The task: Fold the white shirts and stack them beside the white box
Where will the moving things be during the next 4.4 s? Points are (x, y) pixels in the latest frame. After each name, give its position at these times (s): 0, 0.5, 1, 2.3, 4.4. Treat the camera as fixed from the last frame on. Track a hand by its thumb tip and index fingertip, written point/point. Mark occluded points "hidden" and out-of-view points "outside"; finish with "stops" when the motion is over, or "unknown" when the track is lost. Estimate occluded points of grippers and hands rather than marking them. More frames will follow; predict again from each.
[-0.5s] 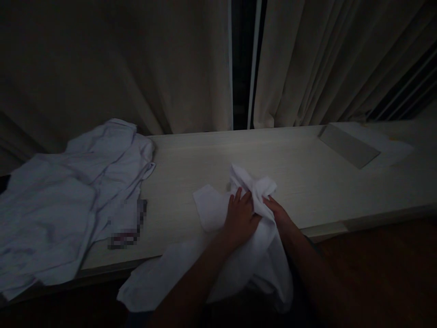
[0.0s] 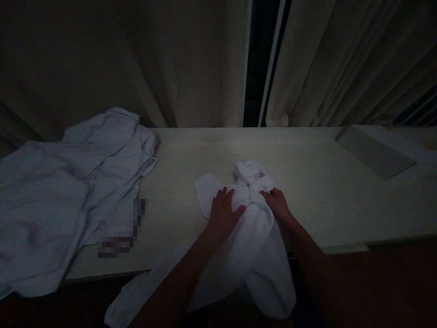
white long-sleeved shirt: (242, 246) (237, 243) (237, 242) (228, 227) (278, 159)
left hand: (243, 207)/(232, 192) (239, 205)/(236, 193) (239, 205)/(237, 193) (186, 195)/(182, 189) unknown
right hand: (260, 192)/(260, 191) (240, 201)/(239, 187) (241, 199)/(237, 189) (282, 188)/(285, 183) outside

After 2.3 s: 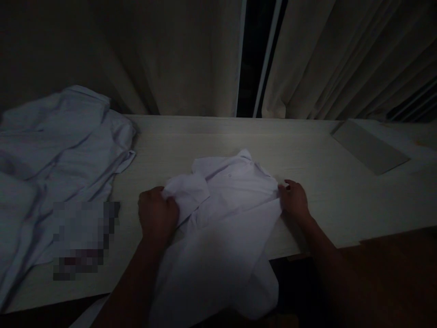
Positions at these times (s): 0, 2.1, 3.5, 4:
white long-sleeved shirt: (222, 232) (288, 156) (260, 231) (257, 226)
right hand: (282, 186)/(284, 181) outside (406, 221)/(383, 207) (344, 239)/(326, 224)

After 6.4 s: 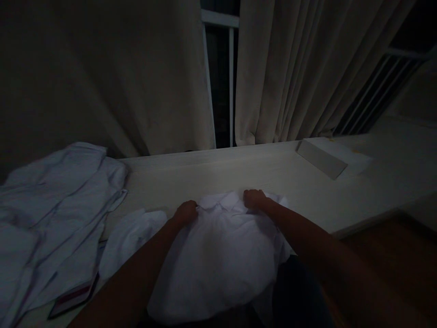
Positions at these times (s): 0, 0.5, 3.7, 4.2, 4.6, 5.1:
white long-sleeved shirt: (218, 253) (213, 263) (217, 270) outside (203, 289) (212, 224)
left hand: (201, 211)/(198, 207) (202, 202)/(200, 204) unknown
right hand: (247, 203)/(245, 198) (242, 221)/(238, 210) (380, 79)/(349, 98) (400, 53)/(366, 83) (339, 110)/(332, 125) (259, 141)/(257, 140)

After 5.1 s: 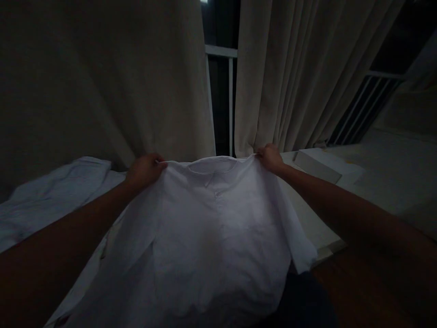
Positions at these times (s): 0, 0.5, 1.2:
white long-sleeved shirt: (215, 237) (219, 246) (217, 241)
left hand: (167, 164)/(162, 163) (192, 189)/(188, 185) (206, 191)/(200, 182)
right hand: (258, 155)/(256, 154) (244, 183)/(244, 177) (229, 190)/(225, 179)

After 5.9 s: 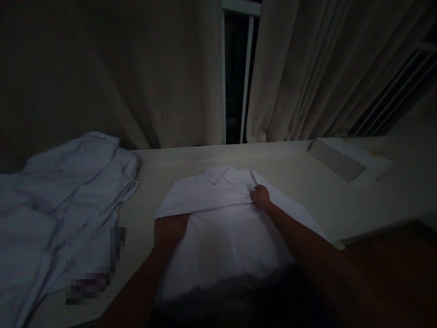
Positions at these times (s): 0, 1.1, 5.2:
left hand: (188, 212)/(181, 212) (169, 217)/(165, 215) unknown

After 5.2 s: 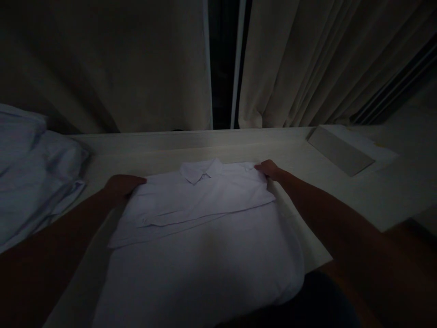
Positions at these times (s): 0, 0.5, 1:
right hand: (256, 166)/(260, 169) (261, 161)/(265, 163) (273, 205)/(269, 196)

